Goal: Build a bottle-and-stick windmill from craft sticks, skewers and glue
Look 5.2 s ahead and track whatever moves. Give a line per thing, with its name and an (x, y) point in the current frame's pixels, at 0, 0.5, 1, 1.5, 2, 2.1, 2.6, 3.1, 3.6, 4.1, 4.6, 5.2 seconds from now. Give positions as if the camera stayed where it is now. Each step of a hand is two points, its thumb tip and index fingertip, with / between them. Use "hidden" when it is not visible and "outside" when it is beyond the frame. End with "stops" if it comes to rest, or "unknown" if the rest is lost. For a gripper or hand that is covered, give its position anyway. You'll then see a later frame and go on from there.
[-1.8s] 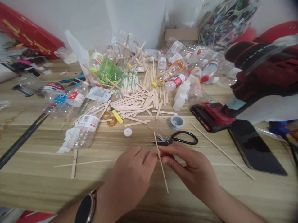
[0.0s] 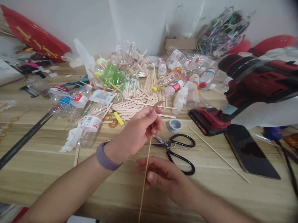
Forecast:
wooden skewer with crossed craft-stick blades: (151, 133) (171, 121) (181, 112) (177, 133) (177, 132) (174, 132) (182, 131) (159, 142) (146, 149) (140, 151) (132, 143) (133, 145)
white bottle cap with a hole: (128, 133) (128, 133) (129, 137) (127, 162) (132, 164) (133, 164) (140, 159) (142, 160) (143, 159) (151, 148) (139, 142) (137, 147)
left hand: (158, 114)/(163, 115) (130, 138)/(128, 133) (129, 141)/(131, 137) (131, 163)/(136, 166) (135, 174)/(140, 165) (138, 173)/(142, 164) (144, 168)/(149, 159) (147, 165)/(152, 160) (146, 155)/(151, 169) (148, 155)/(146, 165) (142, 148)/(139, 154) (143, 149)/(128, 161)
right hand: (145, 175)/(137, 169) (155, 155)/(151, 159) (160, 151)/(156, 154) (170, 145)/(166, 146) (170, 145)/(165, 145) (161, 148)/(156, 149) (174, 138)/(157, 138) (161, 145)/(150, 144) (142, 169)/(137, 158) (153, 155)/(150, 146) (137, 164)/(132, 168) (144, 159)/(136, 158)

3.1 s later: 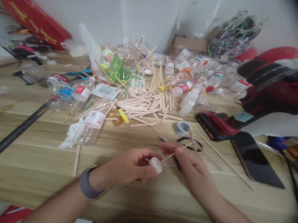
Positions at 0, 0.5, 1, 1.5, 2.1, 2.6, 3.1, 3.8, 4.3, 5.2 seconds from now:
wooden skewer with crossed craft-stick blades: (182, 149) (168, 157) (160, 159) (150, 148) (150, 150) (144, 137) (141, 120) (137, 123) stops
white bottle cap with a hole: (156, 165) (159, 165) (166, 153) (152, 145) (150, 150) (152, 126) (152, 104) (149, 108) stops
black-handled scissors: (177, 144) (177, 144) (177, 144) (177, 144) (177, 144) (177, 144) (177, 144) (177, 144) (177, 144) (180, 161)
left hand: (161, 171)/(162, 163) (161, 161)/(163, 174) (163, 160)/(158, 169) (154, 151)/(150, 157) (156, 152)/(138, 164) (149, 131)/(155, 134) (151, 111)/(154, 109) (148, 136)/(150, 132) unknown
right hand: (175, 149)/(161, 147) (156, 175)/(147, 162) (167, 160)/(160, 149) (151, 169)/(143, 172) (159, 165)/(147, 161) (164, 165)/(151, 165) (163, 173)/(151, 171) (156, 183)/(170, 193) (166, 162)/(161, 165) (192, 152)/(182, 155)

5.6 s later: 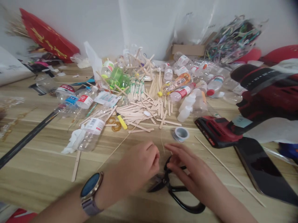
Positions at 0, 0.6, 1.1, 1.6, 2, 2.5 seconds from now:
clear uncapped bottle with red and white label: (94, 127) (94, 127) (133, 149) (145, 162) (142, 159) (144, 157)
left hand: (153, 157)/(154, 161) (100, 122)/(94, 117) (139, 141)/(133, 121) (148, 162)/(152, 139) (141, 147)/(149, 136) (139, 145)/(152, 140)
right hand: (171, 162)/(161, 152) (163, 171)/(154, 170) (168, 168)/(163, 169) (163, 163)/(159, 169) (161, 162)/(155, 167) (165, 165)/(157, 164)

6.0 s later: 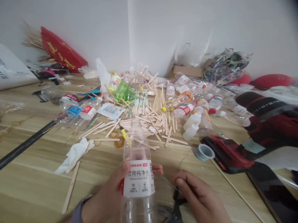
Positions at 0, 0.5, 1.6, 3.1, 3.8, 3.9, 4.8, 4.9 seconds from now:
clear uncapped bottle with red and white label: (138, 178) (146, 186) (157, 215) (156, 213) (153, 203) (154, 207) (160, 221) (159, 222)
thin pale string: (171, 184) (189, 165) (194, 181) (192, 182) (189, 185) (185, 187) (176, 206) (176, 208)
left hand: (130, 161)/(152, 165) (153, 175)/(153, 167) (171, 204)/(160, 175) (169, 198)/(161, 178) (163, 188)/(155, 167) (165, 193)/(155, 167) (175, 218)/(162, 174) (175, 220)/(163, 175)
right hand: (175, 177)/(172, 189) (192, 173)/(185, 172) (201, 189)/(195, 187) (196, 191)/(189, 188) (194, 191)/(189, 188) (191, 192)/(187, 191) (177, 205)/outside (177, 205)/outside

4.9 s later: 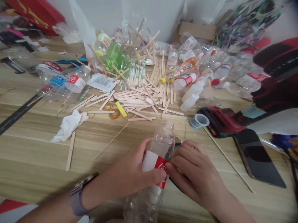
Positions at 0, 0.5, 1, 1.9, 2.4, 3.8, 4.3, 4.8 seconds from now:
black-handled scissors: (171, 178) (171, 178) (171, 178) (168, 173) (167, 202) stops
clear uncapped bottle with red and white label: (152, 173) (152, 172) (148, 177) (140, 161) (144, 169) (146, 174) (143, 171) (140, 169)
thin pale string: (168, 163) (167, 162) (160, 175) (161, 141) (163, 149) (162, 165) (162, 153) (163, 142)
left hand: (166, 171)/(157, 140) (165, 166)/(157, 144) (163, 163)/(156, 148) (147, 135)/(144, 134) (154, 145)/(150, 143) (160, 158)/(152, 145) unknown
right hand: (169, 161)/(175, 175) (169, 157)/(176, 168) (161, 171)/(172, 180) (168, 170)/(165, 166) (164, 157)/(164, 155) (163, 165)/(163, 172) (174, 155)/(175, 143) (179, 151)/(176, 142)

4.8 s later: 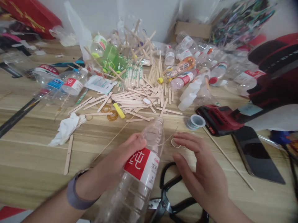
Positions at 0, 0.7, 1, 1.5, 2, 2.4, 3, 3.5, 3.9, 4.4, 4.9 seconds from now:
clear uncapped bottle with red and white label: (139, 170) (142, 170) (143, 171) (144, 173) (144, 173) (142, 173) (140, 169) (140, 171) (141, 171) (143, 181) (145, 187)
small blue-grey spool of string: (196, 122) (196, 122) (196, 122) (196, 122) (196, 122) (196, 122) (191, 123) (190, 129) (187, 125) (187, 126) (189, 124)
thin pale string: (161, 143) (161, 153) (162, 157) (162, 159) (161, 164) (158, 162) (156, 150) (158, 152) (158, 154) (163, 170) (164, 183)
left hand: (147, 139)/(150, 143) (152, 144)/(149, 140) (151, 139)/(149, 141) (154, 144)/(149, 140) (157, 150)/(150, 142) (154, 150)/(151, 144) (149, 141)/(149, 137) (153, 144)/(152, 140) (152, 144)/(151, 141) (159, 158)/(157, 148) (164, 172)/(161, 153)
right hand: (177, 151)/(174, 143) (167, 152)/(163, 157) (168, 155)/(166, 161) (166, 157)/(166, 166) (165, 162)/(166, 172) (161, 164)/(159, 164) (187, 129)/(187, 124) (188, 130)/(191, 130) (192, 128)/(192, 123) (194, 132)/(184, 125) (184, 137)/(177, 137)

